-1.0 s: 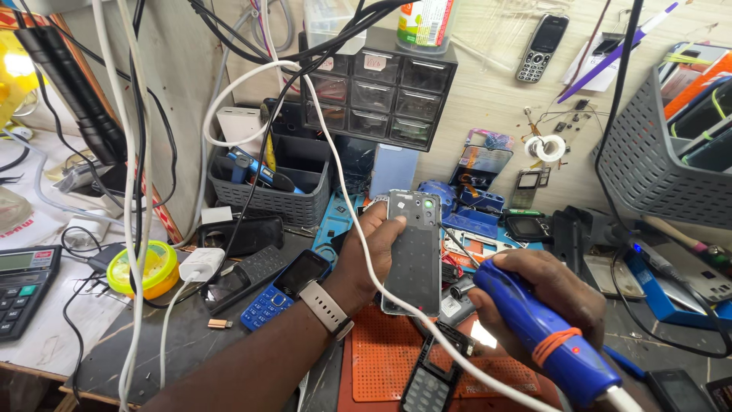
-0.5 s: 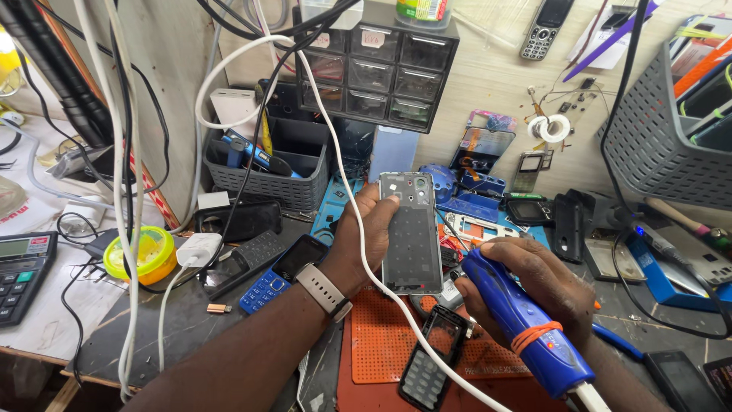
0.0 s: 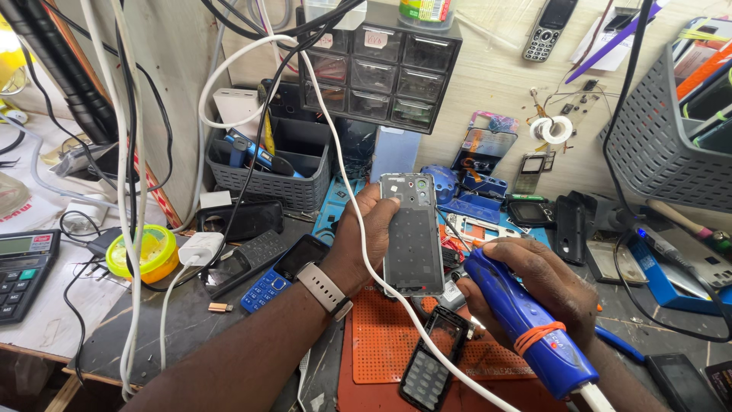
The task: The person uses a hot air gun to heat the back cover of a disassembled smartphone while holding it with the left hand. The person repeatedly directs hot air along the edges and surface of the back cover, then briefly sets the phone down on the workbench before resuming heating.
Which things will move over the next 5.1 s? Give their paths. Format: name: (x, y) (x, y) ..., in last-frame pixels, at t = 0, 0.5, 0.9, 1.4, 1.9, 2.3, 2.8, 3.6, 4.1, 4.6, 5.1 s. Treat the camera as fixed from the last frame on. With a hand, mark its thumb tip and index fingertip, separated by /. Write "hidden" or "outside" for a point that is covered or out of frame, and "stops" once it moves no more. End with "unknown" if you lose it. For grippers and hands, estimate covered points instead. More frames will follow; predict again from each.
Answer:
dark gray smartphone back cover: (411, 235) (411, 237) (409, 238) (408, 239) (405, 237) (408, 243) (410, 246) (412, 248) (410, 251) (415, 256) (414, 256)
blue corded heating tool with orange band: (527, 322) (528, 322) (531, 318) (531, 324) (539, 323) (537, 322) (537, 317) (539, 314) (542, 315) stops
left hand: (395, 202)/(412, 202) (395, 203)/(409, 206) (395, 206)/(409, 207) (396, 205)/(411, 204) (391, 204)/(407, 205) (397, 207)/(408, 213) (400, 210)/(407, 222) (401, 211)/(409, 222) (399, 210)/(418, 215) (406, 215)/(423, 219) (405, 214)/(421, 222)
right hand: (461, 283)/(490, 244) (461, 286)/(491, 244) (464, 279)/(496, 240) (461, 287)/(491, 246) (466, 285)/(496, 245) (465, 283)/(497, 242) (468, 276)/(498, 240) stops

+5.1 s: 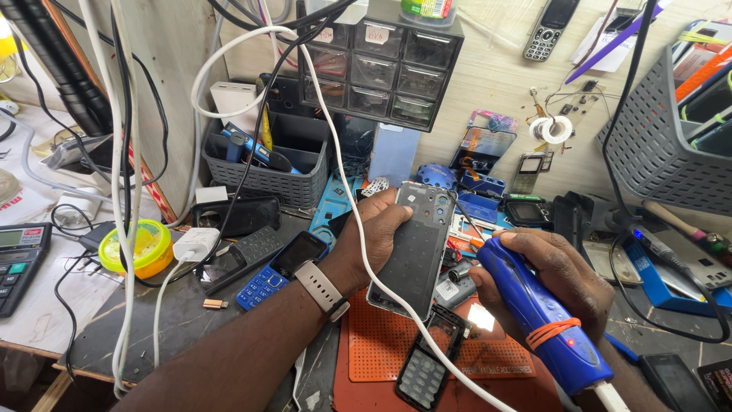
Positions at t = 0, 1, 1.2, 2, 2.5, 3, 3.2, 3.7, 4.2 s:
dark gray smartphone back cover: (413, 251) (403, 237) (405, 238) (415, 237) (407, 247) (406, 245) (402, 242) (399, 238) (400, 233)
blue corded heating tool with orange band: (542, 315) (512, 280) (517, 266) (482, 275) (482, 296) (472, 303) (467, 302) (474, 320) (471, 323)
left hand: (405, 209)/(420, 217) (395, 199)/(409, 205) (396, 201)/(410, 201) (408, 204)/(412, 204) (401, 208)/(416, 206) (402, 207)/(419, 201) (398, 204)/(411, 200) (394, 200)/(401, 197) (390, 198)/(400, 195)
right hand: (471, 274)/(505, 235) (472, 273)/(498, 213) (471, 292)/(499, 203) (475, 263)/(484, 202) (481, 257)/(468, 223) (459, 263)/(443, 258) (466, 253)/(447, 258) (447, 262)/(440, 280) (445, 264)/(433, 274)

